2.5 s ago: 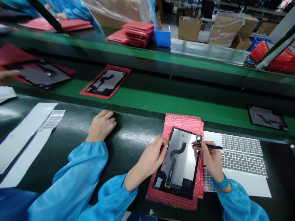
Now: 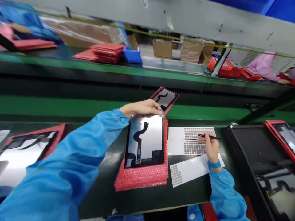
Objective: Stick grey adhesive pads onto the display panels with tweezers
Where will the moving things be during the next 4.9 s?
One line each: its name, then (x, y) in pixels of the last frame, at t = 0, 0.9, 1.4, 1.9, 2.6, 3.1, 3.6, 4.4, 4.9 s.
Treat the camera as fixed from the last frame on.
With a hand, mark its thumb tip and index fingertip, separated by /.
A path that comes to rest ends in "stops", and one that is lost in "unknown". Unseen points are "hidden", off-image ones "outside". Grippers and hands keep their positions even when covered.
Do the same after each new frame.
black tweezers: (209, 137) (194, 137) (195, 135) (172, 130) (169, 125) (170, 125) (176, 122) (187, 160) (187, 157)
left hand: (164, 114)/(159, 115) (177, 161)/(179, 150) (178, 162)/(179, 149) (166, 156)/(166, 149) (163, 152)/(164, 141) (164, 152)/(164, 137) (164, 151)/(164, 135) (178, 200)/(176, 173) (179, 202)/(177, 172)
right hand: (206, 133)/(204, 134) (189, 135)/(190, 139) (190, 133)/(191, 138) (169, 127)/(172, 131) (165, 123)/(168, 128) (165, 123)/(168, 128) (172, 119)/(174, 125) (181, 160)/(182, 163) (181, 157)/(182, 161)

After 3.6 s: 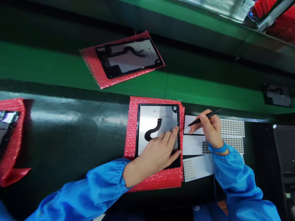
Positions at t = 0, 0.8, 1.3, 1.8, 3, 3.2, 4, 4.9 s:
black tweezers: (204, 117) (208, 164) (208, 159) (212, 156) (154, 112) (154, 113) (201, 122) (220, 137)
display panel with flex cable: (159, 133) (159, 133) (159, 133) (159, 133) (159, 133) (159, 133) (166, 135) (162, 79)
red bubble wrap bag: (154, 141) (154, 141) (154, 141) (154, 141) (154, 141) (154, 141) (158, 143) (163, 84)
left hand: (180, 148)/(179, 127) (195, 207)/(192, 173) (198, 211)/(192, 172) (191, 209)/(192, 178) (160, 154)/(170, 141) (160, 155)/(168, 142) (119, 132)/(120, 119) (172, 64)/(168, 64)
right hand: (201, 113)/(198, 118) (201, 164)/(200, 164) (201, 160)/(200, 161) (207, 152)/(206, 156) (144, 112)/(149, 115) (144, 112)/(148, 115) (196, 115)/(194, 121) (220, 134)/(212, 134)

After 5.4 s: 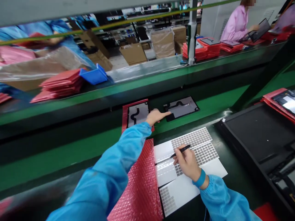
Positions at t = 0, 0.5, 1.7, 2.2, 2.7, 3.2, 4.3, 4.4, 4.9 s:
black tweezers: (181, 151) (184, 148) (182, 151) (177, 148) (150, 149) (151, 148) (179, 184) (179, 184) (159, 169)
display panel with flex cable: (182, 108) (168, 112) (130, 175) stops
left hand: (164, 112)/(160, 113) (158, 115)/(159, 115) (176, 194)/(175, 170) (175, 199)/(173, 173) (151, 183)/(151, 166) (151, 181)/(151, 163) outside/(174, 205) outside/(174, 204) outside/(147, 205)
right hand: (175, 149)/(175, 153) (179, 147)/(179, 149) (175, 151)/(180, 152) (170, 147)/(176, 151) (142, 149)/(151, 151) (143, 149)/(152, 150) (171, 187)/(175, 192) (171, 186)/(175, 191) (152, 168)/(158, 172)

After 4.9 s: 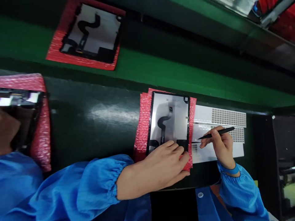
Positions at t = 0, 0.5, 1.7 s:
black tweezers: (217, 133) (170, 103) (199, 114)
left hand: (188, 171)/(184, 153) (174, 150)/(171, 125) (145, 115)/(142, 118)
right hand: (210, 129)/(207, 134) (159, 100)/(162, 105) (194, 108)/(192, 113)

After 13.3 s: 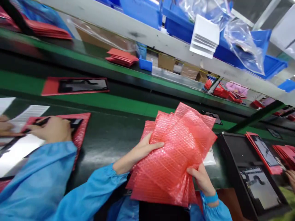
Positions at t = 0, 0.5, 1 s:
bunch of red bubble wrap bags: (173, 155) (156, 148) (158, 149)
left hand: (166, 142)/(165, 133) (149, 127)/(143, 119) (150, 127)/(141, 115)
right hand: (188, 168)/(189, 155) (177, 132)/(178, 126) (174, 130)/(180, 123)

